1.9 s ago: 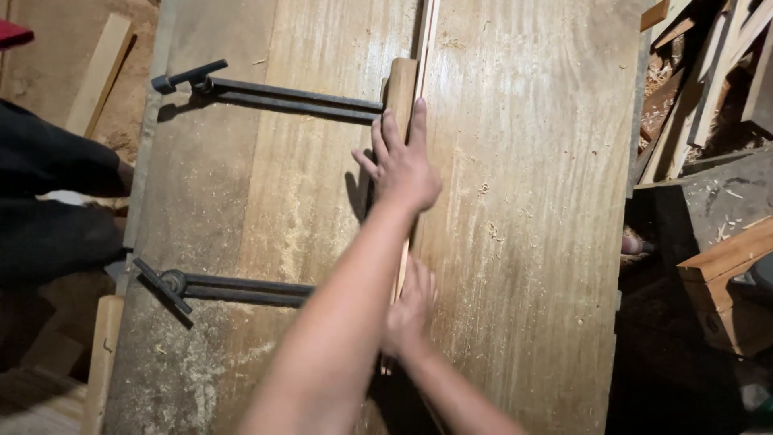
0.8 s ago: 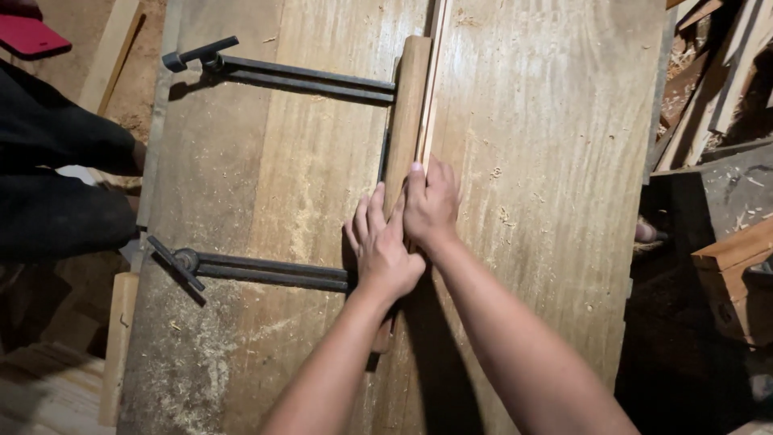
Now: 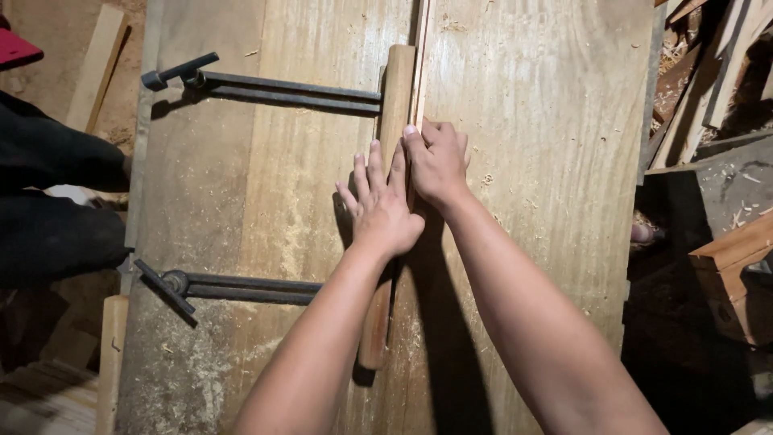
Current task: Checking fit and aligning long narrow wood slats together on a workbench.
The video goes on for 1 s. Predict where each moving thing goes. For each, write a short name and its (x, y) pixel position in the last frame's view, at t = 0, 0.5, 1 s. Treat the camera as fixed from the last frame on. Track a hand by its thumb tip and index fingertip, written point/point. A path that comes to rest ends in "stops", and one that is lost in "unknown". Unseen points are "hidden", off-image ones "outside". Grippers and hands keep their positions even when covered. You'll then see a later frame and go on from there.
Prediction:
pale grooved wood slat: (422, 66) (423, 45) outside
left hand: (409, 220)/(396, 141) (421, 174)/(400, 91) (432, 97)/(416, 13)
right hand: (410, 130)/(406, 130) (458, 117)/(464, 101) (535, 249)/(553, 234)

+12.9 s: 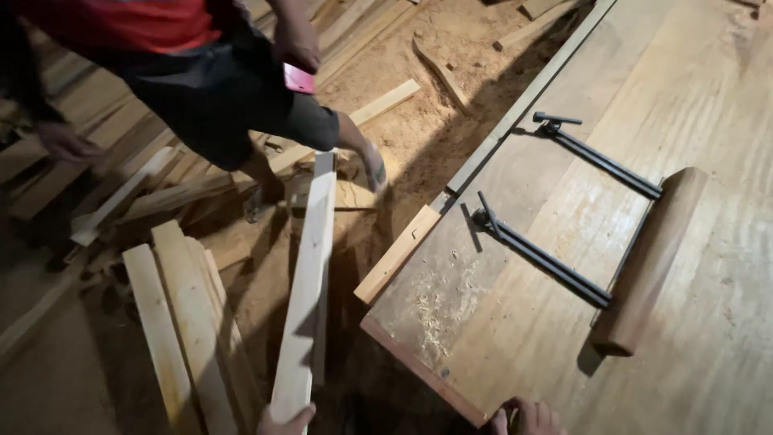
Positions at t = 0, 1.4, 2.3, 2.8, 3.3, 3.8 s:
pale grooved wood slat: (304, 290) (311, 241) stops
right hand: (501, 406)/(514, 403) (513, 412)/(525, 408) outside outside outside outside

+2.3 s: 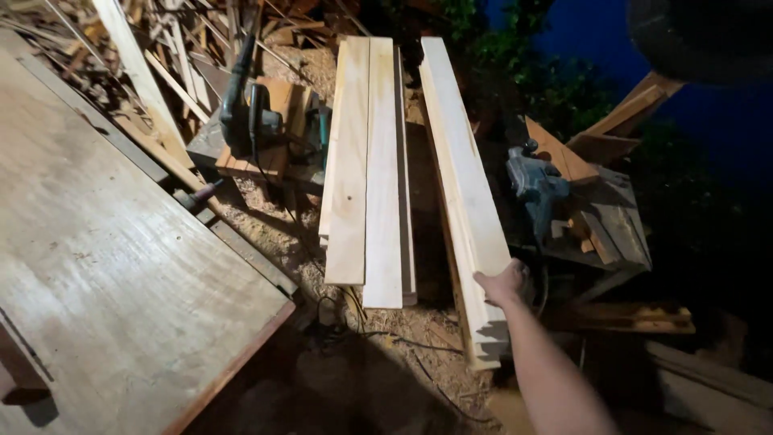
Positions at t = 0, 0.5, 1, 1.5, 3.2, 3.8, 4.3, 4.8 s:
pale grooved wood slat with brown streak: (465, 169) (443, 225) (377, 274) (198, 432) outside (91, 423) (60, 396) (11, 365)
right hand: (472, 273)/(513, 258) (451, 395)/(459, 375) (420, 301)/(404, 299) (165, 359)/(172, 329) outside/(41, 382) outside/(11, 354) outside/(2, 336) outside

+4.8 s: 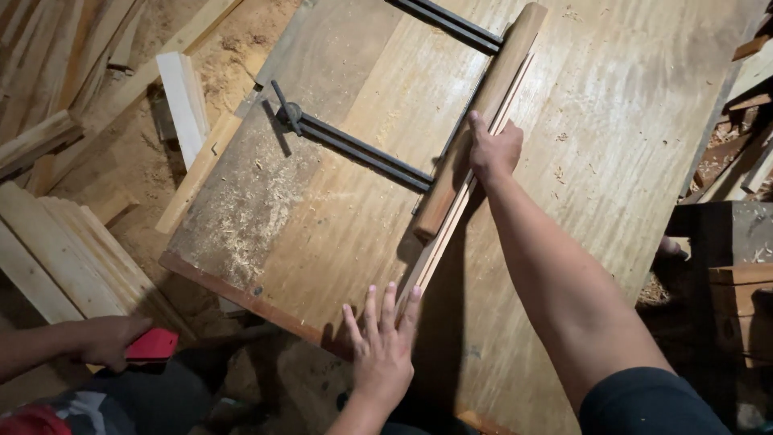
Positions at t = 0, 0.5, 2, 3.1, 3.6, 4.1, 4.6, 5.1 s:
pale grooved wood slat with brown streak: (459, 208) (475, 159) (513, 90) (512, 73) (541, 29) outside outside outside
left hand: (396, 337)/(412, 287) (415, 288)/(434, 233) (482, 149)/(505, 88) (447, 237)/(442, 179) (459, 197)/(466, 141) (486, 162)/(491, 104) (505, 123)/(511, 69) (525, 87)/(530, 36)
right hand: (473, 114)/(487, 125) (485, 72)/(518, 88) unknown

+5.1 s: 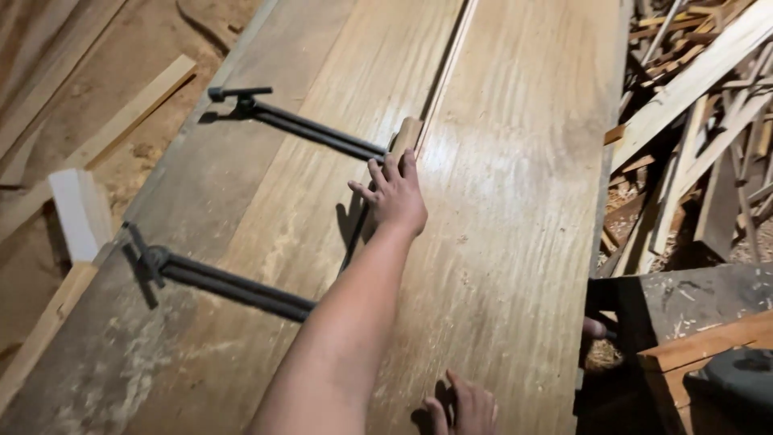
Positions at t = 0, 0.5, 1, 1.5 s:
pale grooved wood slat with brown streak: (451, 58) (460, 33) (387, 134) (311, 291)
left hand: (412, 198)/(406, 151) (423, 151)/(417, 126) (299, 230)/(307, 213) outside
right hand: (427, 399)/(453, 374) (437, 396)/(451, 382) (419, 391)/(443, 368) outside/(420, 423)

